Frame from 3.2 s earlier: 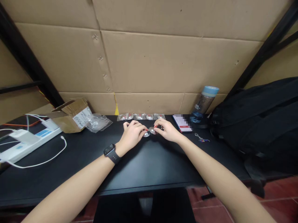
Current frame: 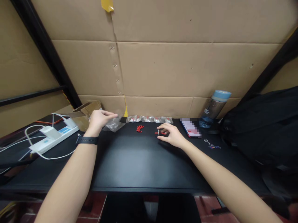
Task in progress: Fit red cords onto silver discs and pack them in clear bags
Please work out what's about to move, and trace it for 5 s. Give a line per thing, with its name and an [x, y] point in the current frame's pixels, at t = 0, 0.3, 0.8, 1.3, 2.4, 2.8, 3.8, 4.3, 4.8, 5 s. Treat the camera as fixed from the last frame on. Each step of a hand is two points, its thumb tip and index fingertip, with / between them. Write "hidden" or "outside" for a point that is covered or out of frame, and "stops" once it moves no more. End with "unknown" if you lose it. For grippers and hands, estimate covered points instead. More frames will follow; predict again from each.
silver disc with red cord: [158, 133] [161, 130] [171, 131] [170, 139] [161, 137] hidden hidden hidden hidden hidden
silver disc with red cord: [159, 133] [162, 130] [172, 130] [171, 138] [162, 137] hidden hidden hidden hidden hidden
small clear plastic bag: [113, 121] [132, 114] [158, 136] [159, 138] [157, 136] [156, 136] [156, 138] [156, 131] [157, 133] [158, 135]
left hand: [117, 115]/[113, 116] [133, 117]/[132, 119] [161, 150]/[163, 146] [161, 155]/[167, 149] [157, 153]/[164, 147] [156, 153]/[164, 147] [150, 140]/[154, 135] [151, 133]/[149, 134] [151, 134]/[153, 132] [153, 135]/[155, 136]
right hand: [159, 137]/[157, 130] [162, 134]/[160, 126] [169, 136]/[167, 129] [170, 147]/[169, 142] [164, 140]/[165, 136] [162, 136]/[163, 133] [163, 139]/[162, 133] [162, 134]/[161, 134] [164, 135]/[159, 130] [164, 137]/[158, 135]

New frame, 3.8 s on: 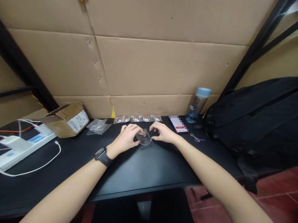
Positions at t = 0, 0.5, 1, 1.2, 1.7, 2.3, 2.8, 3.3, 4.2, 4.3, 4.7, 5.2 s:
small clear plastic bag: [144, 138] [145, 130] [146, 132] [147, 134] [145, 133] [137, 119] [129, 117] [136, 118] hidden hidden hidden hidden
silver disc: hidden hidden hidden hidden hidden hidden hidden [161, 127] [158, 126] [155, 126] [145, 129] [146, 131]
short red cord: hidden hidden hidden hidden hidden hidden hidden [129, 128] [139, 131] [139, 130] [141, 129] [143, 131]
left hand: [139, 140]/[143, 134] [139, 132]/[138, 134] [140, 134]/[142, 132] [142, 135]/[144, 135] [141, 134]/[143, 134] [125, 121]/[126, 119] [108, 126]/[105, 124] [129, 133]/[129, 131] [136, 131]/[137, 131] [136, 130]/[139, 130] [140, 129]/[141, 129] [143, 132]/[143, 131]
right hand: [153, 137]/[151, 132] [150, 132]/[150, 133] [153, 134]/[148, 129] [153, 136]/[147, 134] [150, 133]/[146, 133] [140, 122]/[141, 120] [135, 118]/[137, 112] [162, 131]/[159, 123] [159, 130]/[156, 123] [156, 130]/[154, 123] [146, 135]/[146, 124] [145, 138]/[146, 125]

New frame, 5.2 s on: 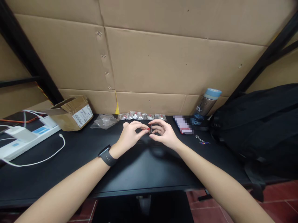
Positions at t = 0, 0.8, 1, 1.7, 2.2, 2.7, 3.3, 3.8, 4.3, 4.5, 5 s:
silver disc: [151, 130] [149, 130] [149, 130] [150, 136] [151, 140] stops
short red cord: [149, 130] [148, 130] [149, 130] [152, 134] [152, 139] stops
silver disc: hidden hidden hidden hidden hidden [165, 128] [166, 128] [153, 127] [148, 129] stops
short red cord: hidden hidden hidden hidden hidden [133, 127] [139, 130] [146, 128] stops
left hand: [148, 131]/[148, 130] [147, 130]/[147, 131] [146, 130]/[147, 131] [151, 137]/[152, 133] [140, 132]/[142, 129] [135, 129]/[134, 131] [140, 130]/[140, 130] [146, 128]/[146, 128] stops
right hand: [151, 137]/[152, 124] [149, 137]/[152, 130] [150, 134]/[150, 132] [154, 134]/[154, 135] [158, 134]/[156, 132] [166, 130]/[162, 126] [168, 131]/[166, 126] [154, 133]/[153, 122] [149, 136]/[149, 124] [149, 136]/[149, 125] [150, 132]/[151, 130]

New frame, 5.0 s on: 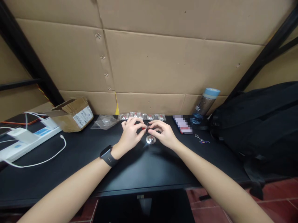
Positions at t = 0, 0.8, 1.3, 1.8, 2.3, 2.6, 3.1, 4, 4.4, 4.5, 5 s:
silver disc: [150, 140] [150, 140] [150, 140] [152, 139] [153, 128] [149, 127] [147, 136] [149, 133] stops
short red cord: [152, 139] [152, 138] [151, 138] [153, 136] [155, 128] [152, 128] [152, 130] [152, 133] stops
silver disc: [148, 128] [149, 135] [143, 138] [143, 138] [145, 128] [148, 128] [146, 136] [147, 133] stops
short red cord: [147, 128] [150, 134] [142, 136] [142, 136] [142, 127] [145, 128] [145, 130] [145, 133] stops
left hand: [145, 129]/[146, 130] [149, 136]/[149, 136] [142, 135]/[142, 136] [142, 134]/[143, 136] [143, 127]/[143, 129] [146, 128]/[146, 130] [145, 134]/[144, 135] [112, 122]/[112, 120] [113, 126]/[113, 123] [115, 126]/[114, 123] [112, 119]/[111, 120]
right hand: [149, 132]/[150, 129] [151, 133]/[152, 136] [152, 138]/[151, 139] [153, 136]/[152, 138] [156, 127]/[155, 129] [153, 128]/[153, 129] [150, 136]/[147, 131] [149, 139]/[148, 129] stops

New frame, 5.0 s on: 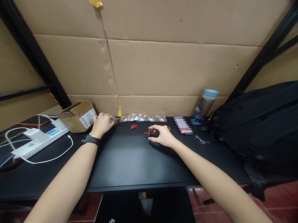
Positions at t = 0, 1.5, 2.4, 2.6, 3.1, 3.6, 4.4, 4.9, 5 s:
silver disc: [149, 133] [162, 137] [155, 136] [154, 136] hidden hidden hidden hidden hidden
silver disc: [149, 133] [162, 137] [155, 136] [153, 136] hidden hidden hidden hidden hidden
small clear plastic bag: [115, 120] [152, 134] [151, 134] [153, 136] [150, 135] [151, 134] stops
left hand: [115, 121]/[114, 122] [153, 154]/[160, 146] [150, 152]/[157, 145] [149, 150]/[156, 146] [147, 148]/[153, 145] [147, 135]/[146, 135] [146, 134]/[145, 134] [150, 138]/[151, 135] [149, 135]/[149, 133]
right hand: [149, 139]/[149, 130] [161, 145]/[162, 139] [154, 138]/[159, 133] [156, 138]/[157, 133] [153, 136]/[154, 131] [154, 135]/[154, 134] [155, 134]/[154, 130] [153, 135]/[149, 134] [153, 133]/[149, 133]

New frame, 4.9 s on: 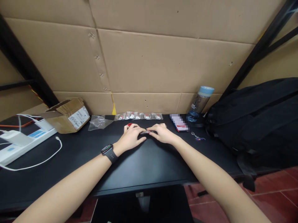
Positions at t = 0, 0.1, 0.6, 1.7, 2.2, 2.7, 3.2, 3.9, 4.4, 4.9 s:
small clear plastic bag: [146, 132] [145, 131] [144, 126] [141, 115] stops
silver disc: hidden hidden hidden [160, 120] [162, 126] [162, 125] [152, 123] [142, 127] [143, 129] [144, 130]
short red cord: hidden hidden hidden [130, 125] [130, 125] [133, 124] [140, 125] [140, 127] [143, 129] [143, 130]
left hand: [147, 137]/[147, 133] [145, 134]/[146, 132] [142, 126]/[142, 128] [129, 126]/[130, 126] [130, 126]/[129, 127] [133, 124]/[133, 125] [140, 126]/[141, 127] [141, 127]/[141, 129] [142, 130]/[141, 131] [141, 130]/[142, 131]
right hand: [150, 133]/[145, 132] [149, 131]/[145, 132] [148, 127]/[147, 125] [157, 123]/[155, 118] [163, 128]/[161, 125] [163, 128]/[162, 123] [153, 128]/[154, 122] [143, 134]/[145, 127] [146, 129]/[143, 129] [145, 132]/[144, 134]

